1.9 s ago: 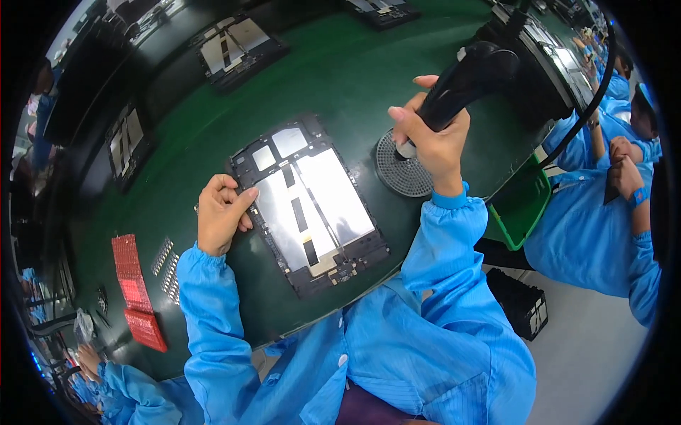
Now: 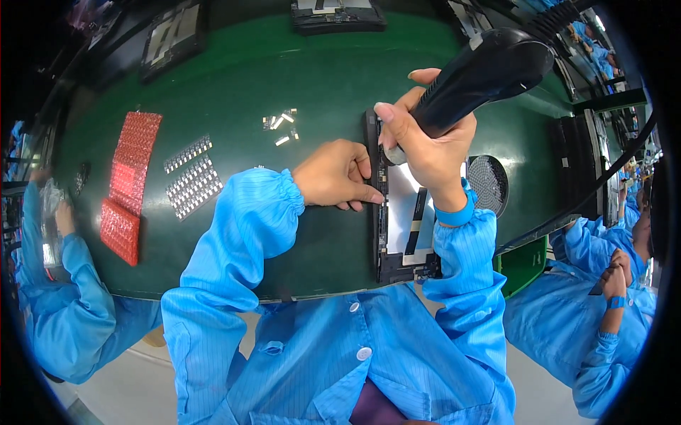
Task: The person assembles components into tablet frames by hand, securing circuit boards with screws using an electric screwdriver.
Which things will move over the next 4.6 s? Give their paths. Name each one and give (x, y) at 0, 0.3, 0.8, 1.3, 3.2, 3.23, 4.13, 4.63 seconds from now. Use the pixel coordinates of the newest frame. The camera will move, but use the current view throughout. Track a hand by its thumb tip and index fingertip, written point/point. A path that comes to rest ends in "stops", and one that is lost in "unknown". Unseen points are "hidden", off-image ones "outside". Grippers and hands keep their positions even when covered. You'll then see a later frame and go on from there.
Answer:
black electric screwdriver: (473, 83) (471, 96) (573, 137) (562, 162) (517, 127) (520, 129) (556, 161) (549, 155)
black tablet frame with silver panel: (410, 207) (410, 207) (418, 190) (390, 97) (272, 14) stops
black tablet frame with silver panel: (337, 14) (337, 14) (337, 14) (337, 14) outside outside (407, 186) (407, 186)
left hand: (380, 198)/(360, 180) (376, 200)/(360, 188) (399, 282)/(412, 255) (378, 165)/(392, 132) (205, 9)/outside (195, 6)/outside (368, 278)/(387, 271) (376, 273)/(392, 267)
right hand: (380, 108)/(406, 78) (372, 125)/(395, 94) (496, 112)/(532, 83) (519, 137)/(543, 119) (490, 165)/(500, 106) (494, 167)/(503, 109) (520, 149)/(535, 138) (511, 144)/(526, 136)

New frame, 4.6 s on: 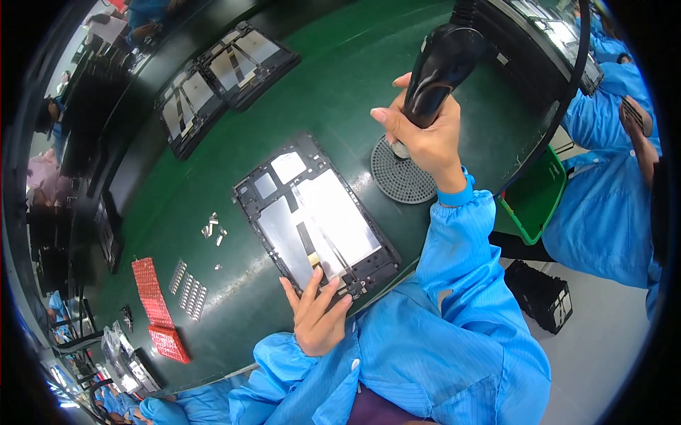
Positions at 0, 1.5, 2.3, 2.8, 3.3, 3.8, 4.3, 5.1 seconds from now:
black electric screwdriver: (436, 80) (326, 149) (201, 167) (205, 165) (211, 165) (214, 166) (204, 173) (204, 175)
left hand: (342, 305)/(346, 298) (245, 242)/(244, 237) (267, 228)/(267, 226) (271, 224)/(261, 213) (276, 222)/(263, 208) (268, 227)/(258, 219) (270, 251)/(259, 234) (270, 246)/(265, 239)
right hand: (375, 112)/(393, 85) (266, 205)/(263, 130) (197, 236)/(185, 187) (202, 227)/(185, 185) (206, 228)/(191, 192) (206, 229)/(188, 188) (192, 232)/(186, 181) unknown

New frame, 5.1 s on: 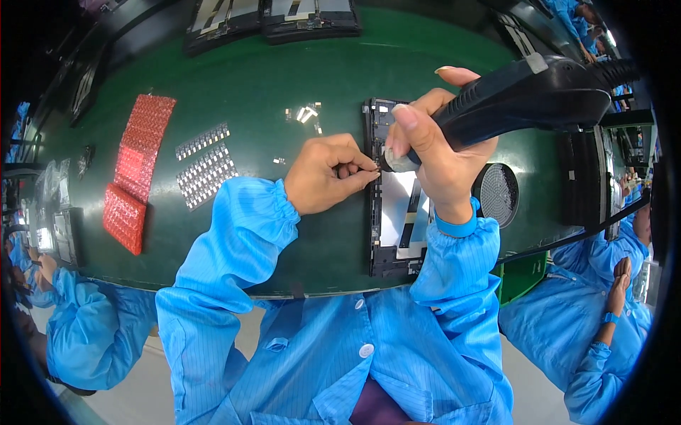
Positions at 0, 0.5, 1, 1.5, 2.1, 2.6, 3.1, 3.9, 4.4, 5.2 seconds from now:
black electric screwdriver: (507, 101) (507, 102) (488, 92) (482, 102) (583, 173) (564, 145) (562, 143) (551, 109) (503, 85) (486, 89)
left hand: (372, 177)/(372, 167) (364, 173)/(362, 159) (375, 158)/(360, 158) (369, 156)/(358, 156) (358, 156)/(346, 162) (348, 153)/(338, 166) (342, 168)/(337, 169) (388, 187)/(385, 170) (390, 204)/(379, 181) (392, 219)/(377, 203)

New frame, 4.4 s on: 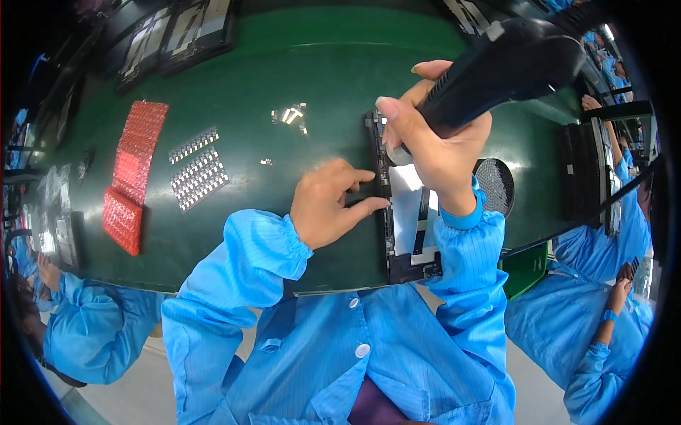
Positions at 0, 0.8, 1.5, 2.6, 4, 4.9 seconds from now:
black electric screwdriver: (490, 76) (472, 82) (540, 149) (474, 121) (561, 169) (572, 174)
black tablet frame with silver panel: (413, 204) (413, 204) (388, 73) outside stops
black tablet frame with silver panel: (198, 32) (198, 32) (198, 32) (167, 14) (420, 187) (401, 184)
left hand: (381, 203)/(369, 179) (383, 218)/(368, 202) (381, 147)/(391, 124) (124, 44)/(123, 27) (387, 271)/(398, 261) (269, 164)/(268, 155)
right hand: (385, 105)/(407, 74) (373, 118)/(399, 84) (471, 130)/(508, 108) (431, 127)/(456, 107) (520, 158)/(538, 147) (527, 153)/(555, 126)

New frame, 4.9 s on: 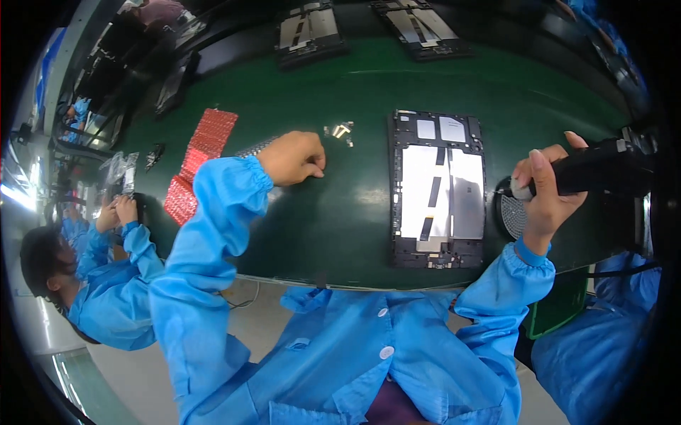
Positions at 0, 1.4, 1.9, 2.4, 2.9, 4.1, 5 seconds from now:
black electric screwdriver: (585, 170) (463, 79) (464, 78) (468, 103) (596, 155) (578, 167) (478, 78)
left hand: (320, 171)/(320, 164) (404, 162)/(400, 159) (403, 161)/(400, 159) (375, 145)/(374, 138) (318, 139)/(311, 133) (367, 170)/(367, 167) (391, 173)/(396, 167)
right hand: (536, 153)/(564, 125) (387, 111)/(411, 77) (384, 114)/(407, 84) (385, 129)/(405, 96) (541, 136)/(571, 110) (526, 157)/(548, 145) (408, 111)/(429, 78)

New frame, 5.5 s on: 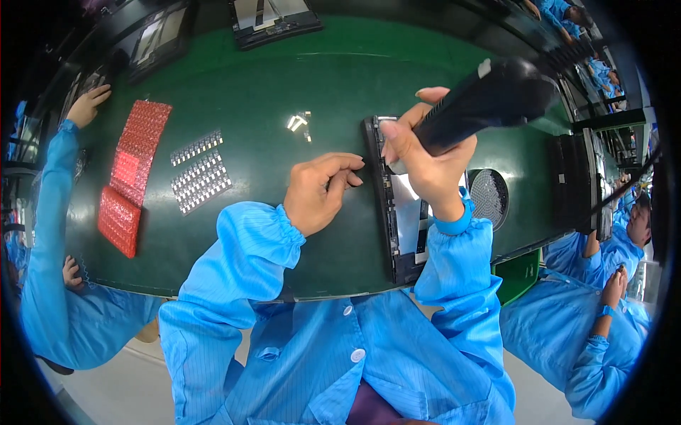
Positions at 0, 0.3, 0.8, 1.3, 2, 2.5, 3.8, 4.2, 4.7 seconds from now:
black electric screwdriver: (484, 104) (496, 127) (565, 179) (474, 141) (437, 112) (568, 191) (568, 188) (545, 142) (462, 81)
black tablet frame with silver panel: (410, 204) (410, 204) (423, 152) (402, 11) stops
black tablet frame with silver panel: (273, 20) (273, 20) (273, 20) (273, 20) outside (429, 181) (404, 182) stops
left hand: (343, 167)/(358, 162) (344, 172)/(360, 165) (393, 235)/(409, 211) (288, 40)/(293, 29) (144, 16)/outside (353, 249)/(384, 228) (355, 177)/(351, 170) (369, 151)/(364, 147) (372, 151)/(366, 150)
right hand: (385, 125)/(410, 93) (389, 135)/(426, 98) (526, 141)/(558, 128) (427, 138)/(449, 125) (421, 134)/(446, 104) (530, 170)/(548, 162) (520, 165)/(545, 146) (459, 137)/(493, 98) (376, 103)/(405, 66)

